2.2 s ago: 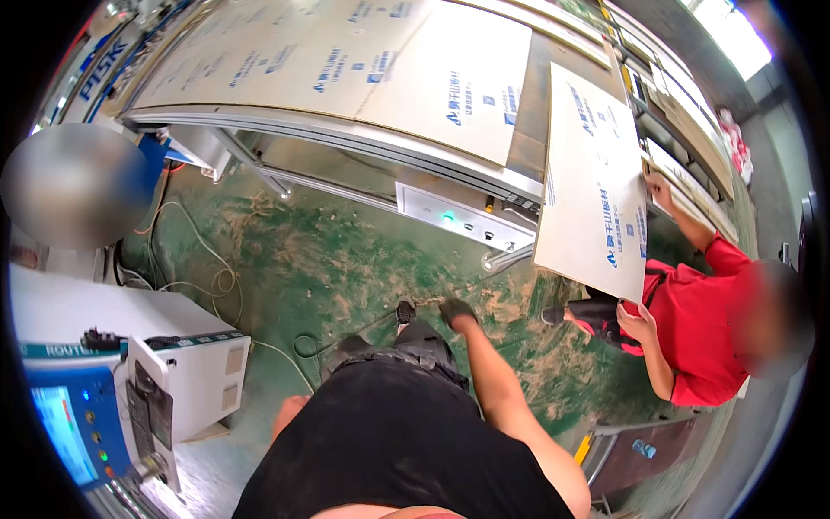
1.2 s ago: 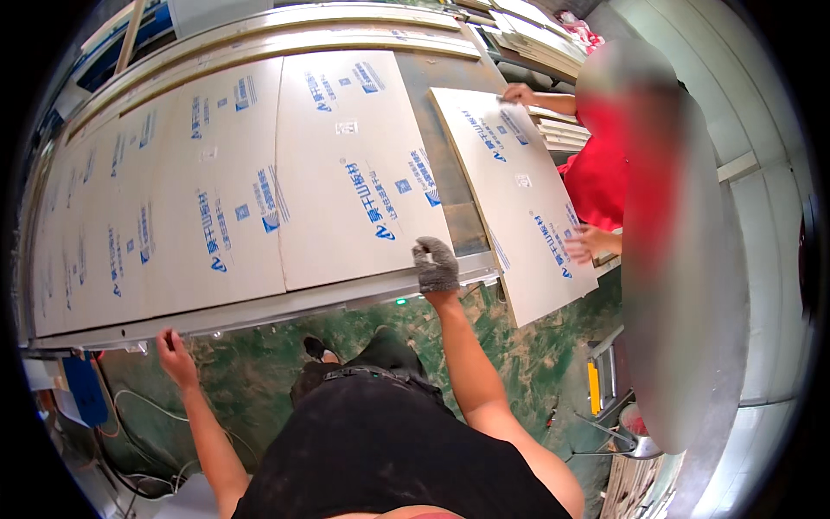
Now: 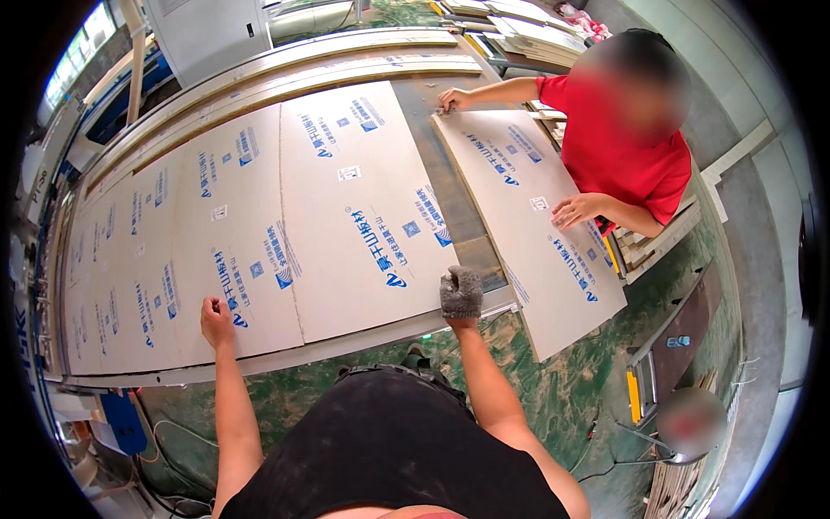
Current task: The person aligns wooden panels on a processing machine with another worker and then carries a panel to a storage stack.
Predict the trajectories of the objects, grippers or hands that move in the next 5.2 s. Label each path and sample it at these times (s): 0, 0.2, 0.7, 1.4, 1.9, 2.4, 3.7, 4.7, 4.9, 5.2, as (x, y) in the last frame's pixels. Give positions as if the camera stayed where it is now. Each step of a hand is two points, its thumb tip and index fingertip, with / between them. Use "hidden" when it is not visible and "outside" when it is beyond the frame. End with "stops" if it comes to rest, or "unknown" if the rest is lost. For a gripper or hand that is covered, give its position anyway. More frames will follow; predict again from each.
white wooden panel with blue print: (355, 195) (355, 195) (355, 195) (355, 195) (355, 195) (382, 187) (403, 207) (508, 214) (520, 224) (521, 219)
left hand: (218, 302)/(217, 303) (218, 301)/(217, 302) (217, 300)/(217, 302) (219, 301)/(217, 303) (227, 303)/(225, 306) (234, 300)/(231, 304) (338, 276)/(354, 275) (484, 308)/(454, 320) (492, 307)/(461, 313) (379, 233)/(364, 245)
right hand: (447, 279)/(451, 270) (446, 279)/(451, 269) (446, 278)/(450, 270) (448, 278)/(456, 268) (435, 278)/(470, 262) (472, 247)/(485, 257) (515, 255)/(500, 238) (597, 277)/(601, 269) (586, 299)/(608, 281) (495, 384)/(493, 339)

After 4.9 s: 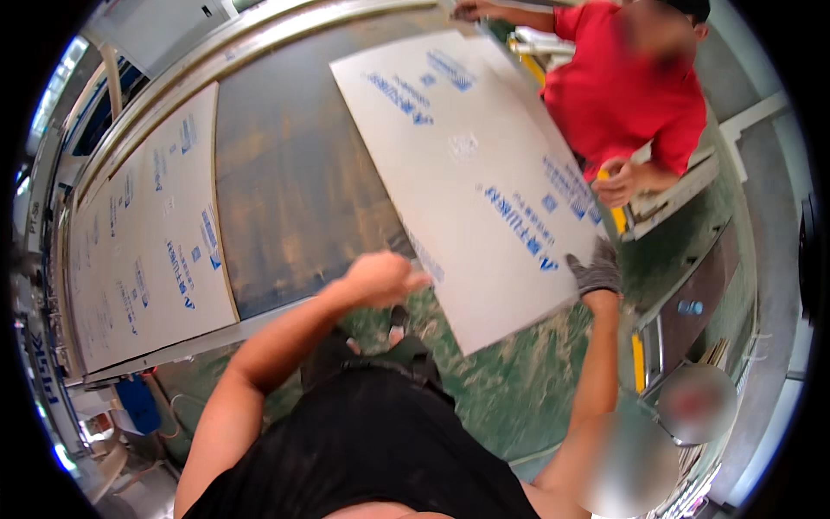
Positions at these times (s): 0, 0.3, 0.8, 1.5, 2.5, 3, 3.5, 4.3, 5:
left hand: (424, 277)/(394, 282) (296, 202)/(284, 216) (288, 200)/(280, 211) (288, 201)/(280, 212) (285, 200)/(279, 207) (281, 194)/(276, 202) (461, 227)/(482, 204) (477, 266)/(495, 226) (481, 255)/(498, 221)
right hand: (562, 260)/(593, 237) (436, 364)/(434, 311) (366, 223)/(348, 187) (375, 281)/(357, 248) (351, 174)/(346, 142) (481, 423)/(482, 391) (525, 245)/(542, 222) (578, 234)/(606, 212) (543, 274)/(579, 248)

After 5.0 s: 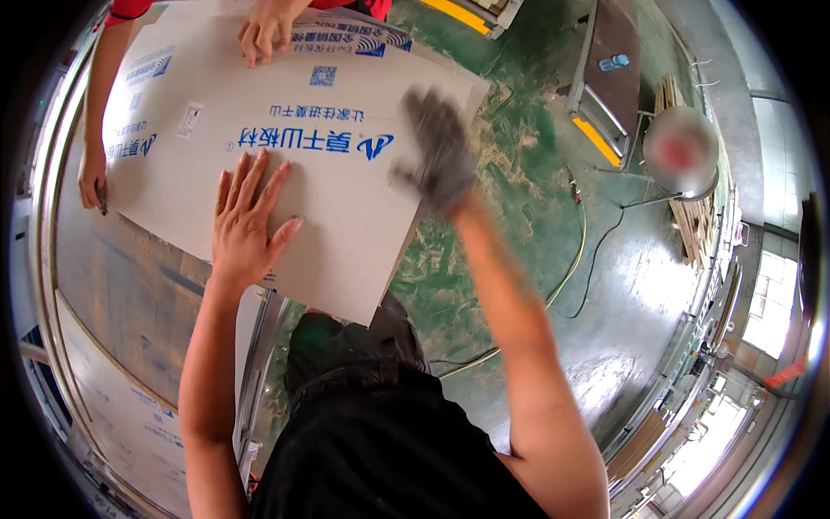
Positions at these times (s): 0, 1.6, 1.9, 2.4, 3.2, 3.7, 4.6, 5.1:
left hand: (297, 214)/(283, 162) (276, 218)/(270, 174) (263, 220)/(250, 183) (278, 210)/(248, 180) (307, 189)/(273, 158) (443, 275)/(396, 229) (340, 436)/(343, 426) (259, 444)/(265, 435)
right hand: (386, 168)/(412, 98) (415, 75)/(441, 25) (441, 59)/(465, 17) (473, 52)/(479, 31) (525, 145)/(515, 106) (408, 268)/(353, 249) (140, 200)/(119, 186) (168, 210)/(148, 196)

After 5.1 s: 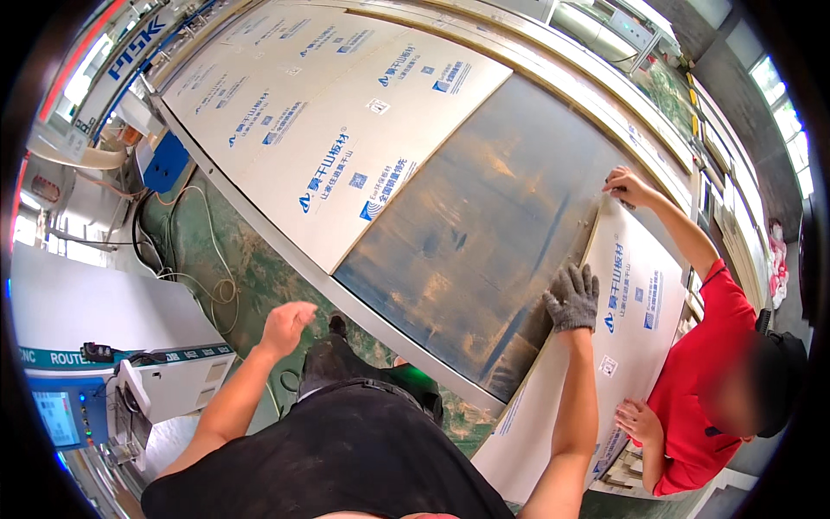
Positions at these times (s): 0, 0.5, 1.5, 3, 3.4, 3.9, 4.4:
white wooden panel with blue print: (366, 123) (366, 123) (364, 121) (371, 140) (393, 156) (400, 173) (405, 178)
left hand: (310, 312)/(312, 311) (309, 197)/(311, 196) (283, 149)/(294, 124) (307, 104)/(324, 119) (319, 127)/(334, 138) (315, 157)/(331, 171) (315, 165)/(330, 178)
right hand: (546, 294)/(562, 269) (531, 316)/(556, 298) (343, 245)/(380, 274) (372, 233)/(380, 254) (404, 248)/(417, 264) (469, 204)/(459, 219) (469, 217)/(464, 240)

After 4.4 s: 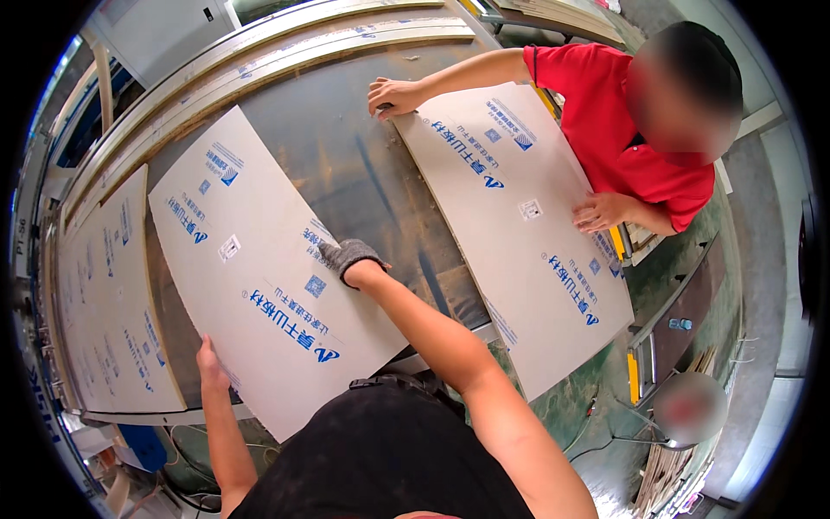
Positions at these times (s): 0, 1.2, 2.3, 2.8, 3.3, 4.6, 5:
white wooden panel with blue print: (257, 270) (478, 234) (517, 221) (518, 222) (525, 214) stops
left hand: (204, 334)/(222, 327) (375, 269)/(379, 273) (492, 206)/(481, 167) (503, 215)/(490, 174) (497, 201)/(492, 176) (523, 358)/(540, 314) (506, 368)/(520, 325)
right hand: (321, 242)/(339, 255) (544, 239)/(554, 248) (569, 202)/(599, 213) (464, 73)/(480, 56) (334, 131)/(344, 102) (444, 301)/(427, 262) (371, 157)/(374, 112)

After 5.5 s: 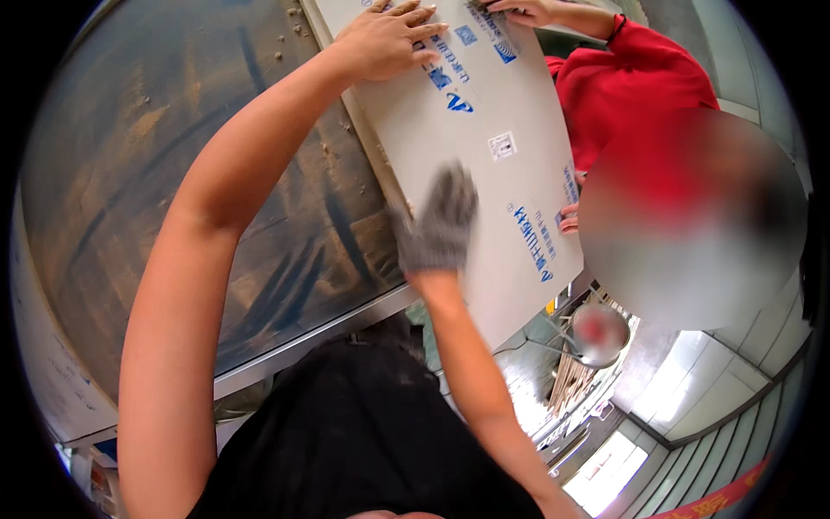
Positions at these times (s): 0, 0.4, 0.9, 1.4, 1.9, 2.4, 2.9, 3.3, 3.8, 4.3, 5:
left hand: (431, 60)/(443, 23) (431, 55)/(436, 21) (406, 18)/(423, 24) (406, 49)/(426, 25) (412, 65)/(432, 35) (219, 48)/(213, 22) (240, 43)/(225, 28) (237, 47)/(223, 31) (230, 48)/(223, 32) (351, 62)/(361, 36) (457, 195)/(471, 154)
right hand: (390, 211)/(447, 172) (450, 302)/(506, 288) (354, 81)/(397, 32) (464, 324)/(507, 324) (393, 320)/(413, 250) (280, 64)/(279, 15) (420, 354)/(401, 312) (320, 158)/(314, 104) (400, 289)/(395, 254) (445, 350)/(461, 329) (557, 254)/(582, 226)

